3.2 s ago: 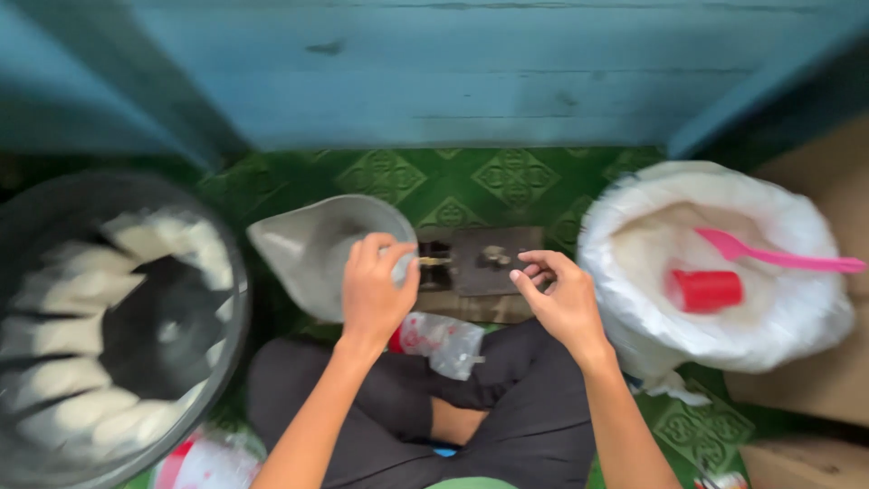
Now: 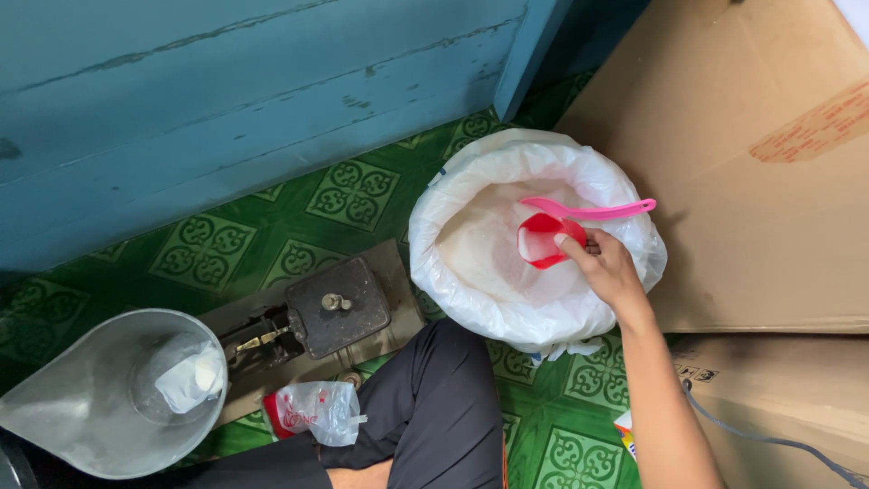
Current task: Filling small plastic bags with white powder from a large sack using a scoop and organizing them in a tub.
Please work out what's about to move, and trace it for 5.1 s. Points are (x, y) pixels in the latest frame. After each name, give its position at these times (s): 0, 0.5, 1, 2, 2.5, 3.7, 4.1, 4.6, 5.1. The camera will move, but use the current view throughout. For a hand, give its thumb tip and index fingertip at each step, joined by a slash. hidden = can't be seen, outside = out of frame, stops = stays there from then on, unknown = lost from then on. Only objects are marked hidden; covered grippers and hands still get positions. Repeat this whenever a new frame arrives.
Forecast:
red plastic cup: (550, 240) (554, 240) (479, 266) (81, 451) (65, 453) (40, 474) (56, 466) (56, 467) (49, 468)
right hand: (551, 240)/(569, 239) (564, 235)/(568, 233) (504, 251)/(500, 237) (148, 416)/(201, 351) (153, 425)/(182, 355) (146, 437)/(158, 372) (142, 436)/(180, 362) (148, 433)/(176, 364) (156, 433)/(160, 371)

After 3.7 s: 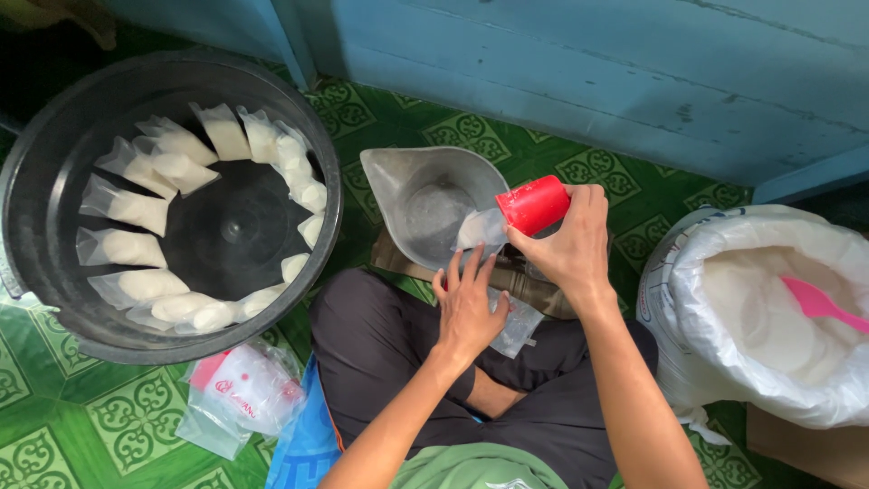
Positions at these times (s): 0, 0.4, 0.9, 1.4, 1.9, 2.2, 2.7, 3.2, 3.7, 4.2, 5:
right hand: (509, 234)/(561, 197) (513, 231)/(563, 202) (517, 232)/(568, 201) (510, 236)/(558, 198) (524, 227)/(570, 205) (526, 229)/(573, 205) (505, 238)/(553, 197) stops

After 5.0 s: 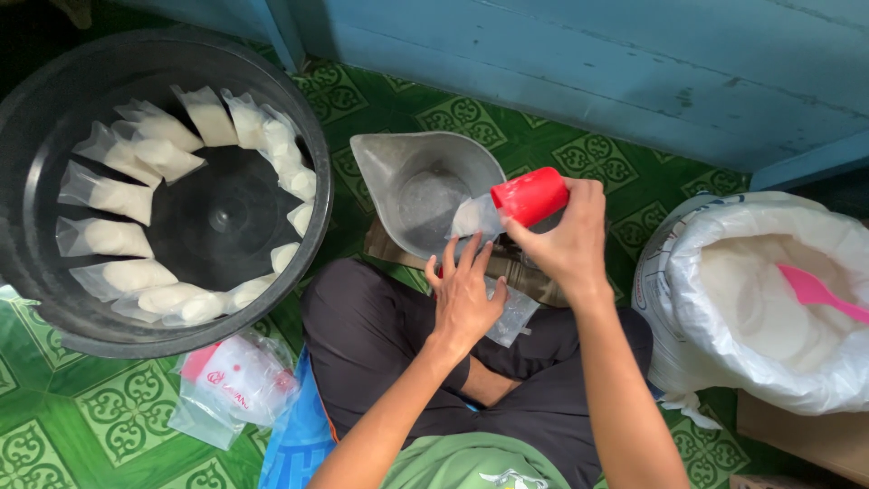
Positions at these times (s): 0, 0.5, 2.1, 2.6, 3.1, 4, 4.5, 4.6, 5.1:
red plastic cup: (530, 197) (517, 194) (841, 291) (801, 304) (818, 308) (797, 306) stops
small clear plastic bag of white powder: (475, 217) (475, 217) (475, 217) (475, 217) (475, 217) (491, 207) (480, 207) stops
right hand: (507, 225)/(558, 188) (500, 228)/(547, 179) (825, 293)/(862, 301) (764, 303)/(830, 312) (819, 309)/(868, 304) (511, 215)/(527, 198) (504, 204)/(500, 200) (505, 202)/(497, 200) (511, 199)/(501, 199)

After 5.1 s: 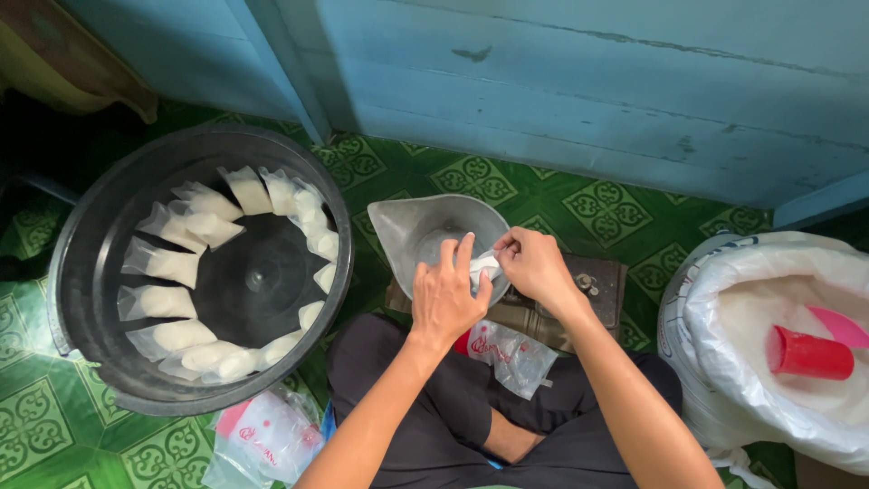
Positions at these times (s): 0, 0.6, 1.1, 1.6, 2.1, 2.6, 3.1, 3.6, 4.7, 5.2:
small clear plastic bag of white powder: (483, 268) (482, 258) (496, 251) (506, 259) (488, 257) (491, 264) (485, 261) (481, 255) (499, 256) (494, 256)
left hand: (483, 277)/(471, 236) (497, 288)/(445, 235) (506, 267)/(490, 250) (502, 276)/(487, 237) (491, 263)/(464, 228) (481, 271)/(472, 241) (491, 265)/(475, 239) (491, 266)/(470, 235) (499, 252)/(479, 215) (492, 256)/(476, 220)
right hand: (506, 257)/(498, 257) (505, 244)/(501, 241) (523, 221)/(534, 217) (522, 224)/(520, 222) (495, 238)/(490, 235) (500, 251)/(496, 247) (502, 252)/(500, 243) (495, 255)/(498, 248) (522, 248)/(528, 237) (505, 255)/(511, 245)

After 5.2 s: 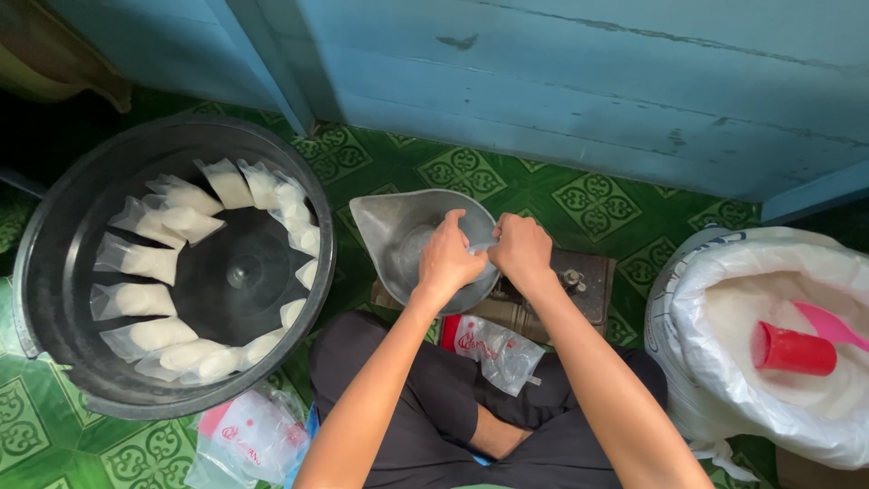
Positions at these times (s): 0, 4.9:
red plastic cup: (794, 350) outside
right hand: (492, 252)/(498, 241) outside/(861, 355)

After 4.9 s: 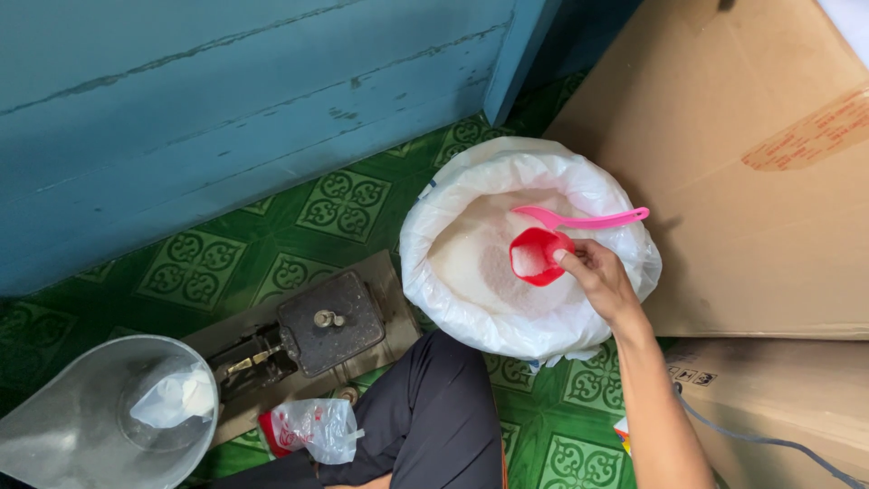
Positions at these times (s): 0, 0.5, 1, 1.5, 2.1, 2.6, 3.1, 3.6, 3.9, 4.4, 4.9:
red plastic cup: (540, 255) (535, 257) (439, 285) (224, 368) (162, 389) (169, 383) (156, 394) (142, 403) (138, 404) stops
right hand: (552, 251)/(558, 246) (551, 254)/(553, 245) (453, 285)/(456, 267) (215, 382)/(255, 337) (144, 415)/(197, 352) (156, 420)/(201, 344) (152, 433)/(183, 358) (145, 438)/(164, 371) (141, 441)/(160, 372) (139, 445)/(150, 378) (140, 443)/(151, 377)

